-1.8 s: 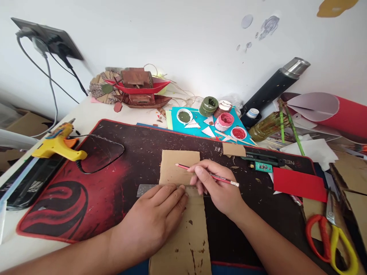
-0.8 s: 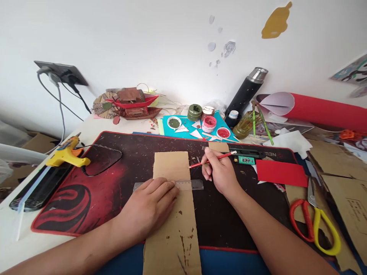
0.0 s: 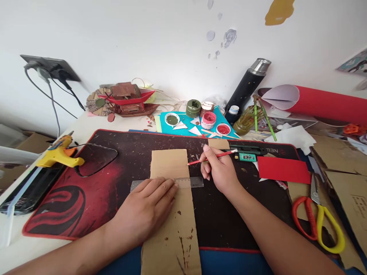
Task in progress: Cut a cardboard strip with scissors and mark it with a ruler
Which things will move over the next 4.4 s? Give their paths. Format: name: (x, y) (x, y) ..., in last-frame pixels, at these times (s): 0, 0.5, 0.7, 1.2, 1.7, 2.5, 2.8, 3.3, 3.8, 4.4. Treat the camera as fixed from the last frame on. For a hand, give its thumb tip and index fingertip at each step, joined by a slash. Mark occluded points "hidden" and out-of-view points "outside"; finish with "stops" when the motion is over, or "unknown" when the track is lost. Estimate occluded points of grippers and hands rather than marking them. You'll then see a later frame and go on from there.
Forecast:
red pencil: (212, 157) (215, 155) (216, 155) (217, 154) (218, 156) (214, 157) (216, 157) (215, 158) (214, 159) (207, 167)
clear plastic ruler: (167, 183) (175, 173) (175, 173) (179, 172) (185, 173) (182, 178) (182, 179) (181, 179) (181, 180) (180, 182)
left hand: (171, 197)/(178, 187) (172, 194)/(177, 180) (171, 194)/(176, 182) (174, 196)/(181, 183) (171, 193)/(176, 182) (171, 196)/(178, 187) (172, 196)/(178, 187) (172, 195)/(177, 186) (172, 197)/(177, 186) (173, 197)/(177, 188)
right hand: (203, 143)/(201, 161) (208, 141)/(204, 158) (209, 140)/(205, 158) (210, 139)/(205, 157) (209, 141)/(204, 159) (206, 143)/(202, 161) (208, 143)/(203, 161) (206, 145)/(202, 162) (204, 146)/(201, 163) (196, 157)/(190, 169)

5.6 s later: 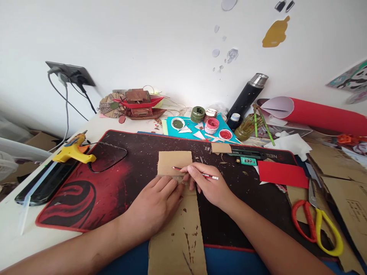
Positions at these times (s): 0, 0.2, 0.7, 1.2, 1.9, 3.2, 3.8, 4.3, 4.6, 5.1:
red pencil: (196, 173) (195, 173) (200, 171) (217, 157) (214, 159) (214, 159) (213, 156) stops
clear plastic ruler: (185, 180) (185, 180) (186, 180) (189, 179) (198, 176) (211, 172) (210, 169) stops
left hand: (179, 195)/(185, 185) (180, 195)/(184, 186) (181, 195)/(183, 187) (180, 195)/(184, 185) (178, 192)/(183, 179) (181, 200)/(189, 180) (181, 199)/(189, 176) stops
right hand: (187, 165)/(179, 174) (187, 166)/(179, 174) (192, 162)/(183, 171) (212, 145)/(203, 153) (208, 147)/(198, 157) (208, 148)/(199, 158) (207, 145)/(199, 154) stops

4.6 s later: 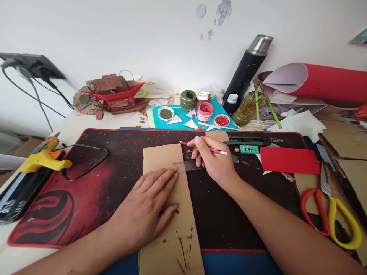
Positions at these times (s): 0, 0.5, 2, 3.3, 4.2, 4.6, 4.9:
red pencil: (204, 148) (204, 148) (204, 148) (205, 151) (194, 161) (188, 162) (189, 163)
clear plastic ruler: (204, 163) (204, 164) (204, 164) (200, 165) (183, 168) (179, 167) (179, 167)
left hand: (173, 200)/(179, 174) (172, 200)/(180, 174) (172, 201)/(180, 174) (172, 198)/(178, 176) (167, 197)/(167, 179) (164, 199)/(162, 178) (165, 203)/(163, 181)
right hand: (195, 136)/(188, 147) (195, 135)/(188, 147) (195, 135)/(188, 147) (195, 139)/(188, 149) (183, 150)/(177, 161) (177, 152)/(172, 163) (177, 154)/(172, 164)

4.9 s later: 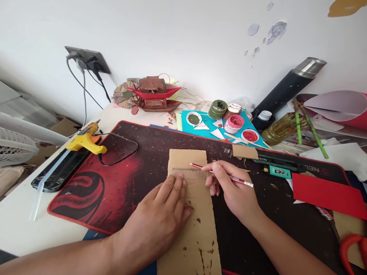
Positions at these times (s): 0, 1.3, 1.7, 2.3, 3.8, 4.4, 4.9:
red pencil: (221, 174) (223, 174) (223, 174) (222, 174) (222, 175) (214, 176) (214, 175)

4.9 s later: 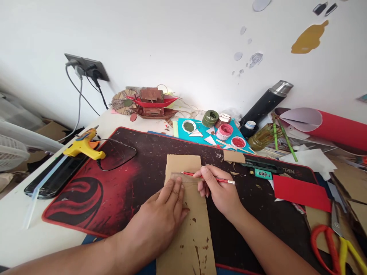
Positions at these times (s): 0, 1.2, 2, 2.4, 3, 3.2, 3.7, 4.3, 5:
red pencil: (208, 177) (207, 176) (208, 176) (207, 177) (207, 177) (207, 177) (219, 172) (226, 173) (223, 174)
clear plastic ruler: (200, 180) (200, 179) (201, 179) (201, 179) (201, 179) (201, 179) (203, 177) stops
right hand: (202, 166)/(193, 178) (200, 165)/(192, 178) (201, 165)/(193, 178) (201, 166)/(193, 178) (201, 165)/(193, 178) (201, 166)/(193, 178) (214, 159)/(204, 170) (220, 159)/(209, 171) (216, 161)/(206, 173)

